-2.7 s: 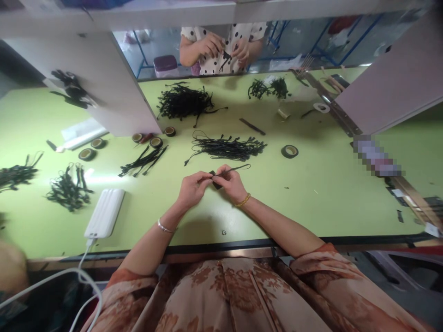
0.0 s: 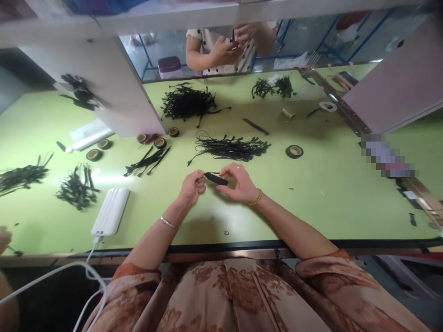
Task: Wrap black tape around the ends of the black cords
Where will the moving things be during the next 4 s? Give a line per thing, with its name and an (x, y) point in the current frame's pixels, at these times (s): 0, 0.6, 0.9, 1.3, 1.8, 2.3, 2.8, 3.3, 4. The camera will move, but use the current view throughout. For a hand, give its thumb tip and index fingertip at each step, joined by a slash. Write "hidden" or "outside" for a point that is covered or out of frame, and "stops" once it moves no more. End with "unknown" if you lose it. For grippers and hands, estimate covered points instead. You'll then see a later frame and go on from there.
black cord: (207, 174) (209, 171) (208, 172) (208, 172) (221, 177) (216, 181) (212, 180) (210, 178) (213, 174)
left hand: (206, 173)/(201, 178) (207, 173)/(207, 177) (206, 176)/(206, 178) (210, 177)/(205, 179) (215, 183)/(215, 188) (216, 184)/(213, 188) (210, 183)/(211, 185) (211, 177)/(206, 182) (213, 178)/(211, 180)
right hand: (217, 187)/(221, 178) (219, 185)/(219, 180) (220, 184)/(218, 181) (220, 185)/(217, 182) (238, 152)/(220, 165) (225, 171)/(231, 164) (226, 177)/(229, 167) (231, 183)/(227, 177) (226, 183)/(223, 177)

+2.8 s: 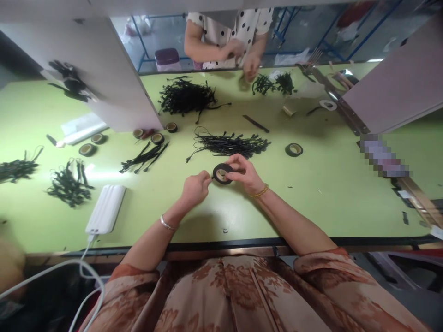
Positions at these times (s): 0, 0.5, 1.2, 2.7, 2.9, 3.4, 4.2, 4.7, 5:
black tape roll: (223, 173) (224, 175) (221, 175) (225, 175) (225, 175) (215, 176) (218, 179) (221, 180) (223, 182)
black cord: (211, 177) (209, 175) (213, 171) (214, 179) (213, 177) (208, 168) (211, 171) (215, 172) (229, 185)
left hand: (209, 180)/(210, 183) (211, 175)/(205, 179) (212, 175)/(210, 178) (214, 180)/(211, 185) (211, 176)/(211, 183) (208, 166)/(201, 176) (207, 175)/(208, 179) (212, 176)/(210, 183) (222, 192)/(223, 194)
right hand: (226, 175)/(229, 164) (230, 181)/(227, 175) (225, 180)/(222, 175) (229, 180)/(233, 168) (227, 183)/(229, 172) (221, 186)/(217, 177) (216, 187)/(216, 179) (223, 174)/(221, 169) (223, 164)/(218, 173)

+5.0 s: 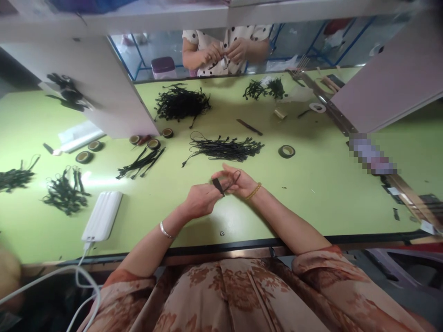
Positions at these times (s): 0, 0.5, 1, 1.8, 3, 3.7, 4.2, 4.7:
black tape roll: (218, 185) (220, 180) (219, 179) (213, 182) (218, 176) (215, 179) (211, 179) (217, 184)
black cord: (224, 188) (214, 189) (208, 174) (207, 177) (210, 180) (207, 171) (206, 172) (211, 182)
left hand: (218, 195)/(219, 196) (213, 190)/(210, 192) (208, 178)/(203, 183) (203, 179)/(204, 185) (210, 182)/(208, 189) (205, 175)/(204, 179) (203, 175)/(200, 183) (219, 196)/(218, 194)
right hand: (218, 167)/(214, 177) (222, 183)/(219, 172) (226, 187)/(222, 178) (213, 190)/(216, 184) (222, 179)/(222, 166) (220, 186)/(213, 171) (209, 186)/(219, 157) (218, 175)/(214, 173)

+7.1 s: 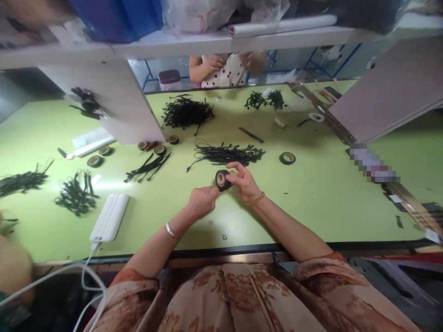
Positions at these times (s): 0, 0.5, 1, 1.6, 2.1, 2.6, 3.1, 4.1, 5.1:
black tape roll: (223, 180) (215, 182) (217, 183) (220, 184) (222, 181) (223, 183) (212, 182) (220, 193) (220, 187)
black cord: (219, 191) (206, 177) (208, 181) (216, 188) (217, 191) (208, 178) (217, 181) (212, 188) (216, 184)
left hand: (218, 193)/(215, 196) (206, 174)/(205, 184) (210, 181)/(209, 188) (219, 194)/(216, 196) (217, 192)/(213, 195) (206, 181)/(201, 189) (212, 186)/(207, 196) (215, 191)/(213, 194) (217, 194)/(217, 195)
right hand: (226, 176)/(228, 168) (219, 188)/(223, 180) (218, 190)/(218, 178) (218, 184)/(218, 176) (224, 176)/(230, 172) (226, 176)/(229, 178) (217, 183)/(218, 180) (217, 182)/(222, 190) (217, 182)/(217, 177)

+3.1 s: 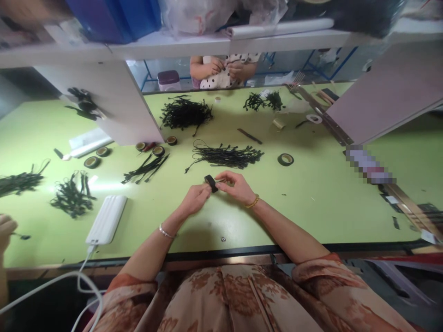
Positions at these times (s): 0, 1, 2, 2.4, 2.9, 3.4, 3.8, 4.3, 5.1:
black tape roll: (211, 184) (219, 194) (219, 189) (220, 187) (215, 184) (215, 187) (215, 190) (217, 186) (218, 181)
black cord: (215, 183) (210, 190) (215, 185) (221, 198) (206, 185) (206, 181) (211, 183) (212, 187) (208, 185)
left hand: (211, 187)/(206, 198) (214, 192)/(212, 195) (215, 195)/(215, 196) (219, 201)/(218, 203) (207, 188)/(207, 192) (207, 182)/(204, 184) (208, 186)/(208, 190) (215, 194)/(214, 198) (209, 183)/(208, 191)
right hand: (216, 185)/(216, 181) (215, 184)/(220, 192) (216, 184)/(216, 179) (219, 183)/(220, 176) (217, 188)/(221, 177) (216, 187)/(218, 184) (220, 174)/(213, 181) (211, 185)/(215, 178) (220, 180)/(224, 176)

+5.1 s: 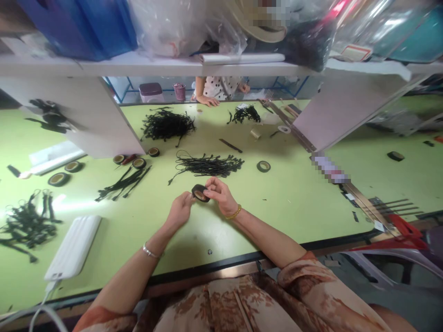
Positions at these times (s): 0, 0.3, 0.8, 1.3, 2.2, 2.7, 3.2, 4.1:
black tape roll: (201, 193) (194, 195) (198, 195) (198, 194) (203, 194) (202, 198) (205, 202) (201, 198)
black cord: (192, 196) (188, 193) (189, 195) (193, 201) (201, 207) (192, 193) (199, 198) (193, 197)
left hand: (192, 194)/(193, 202) (190, 189)/(185, 198) (191, 194)/(191, 200) (196, 201)/(191, 210) (203, 209)/(197, 218) (192, 192)/(191, 203) (196, 201)/(197, 202) (195, 199)/(195, 204)
right hand: (202, 192)/(207, 187) (197, 200)/(201, 193) (195, 202)/(201, 190) (196, 205)/(194, 190) (203, 192)/(210, 184) (199, 192)/(201, 192) (198, 200)/(200, 201) (196, 204)/(194, 194)

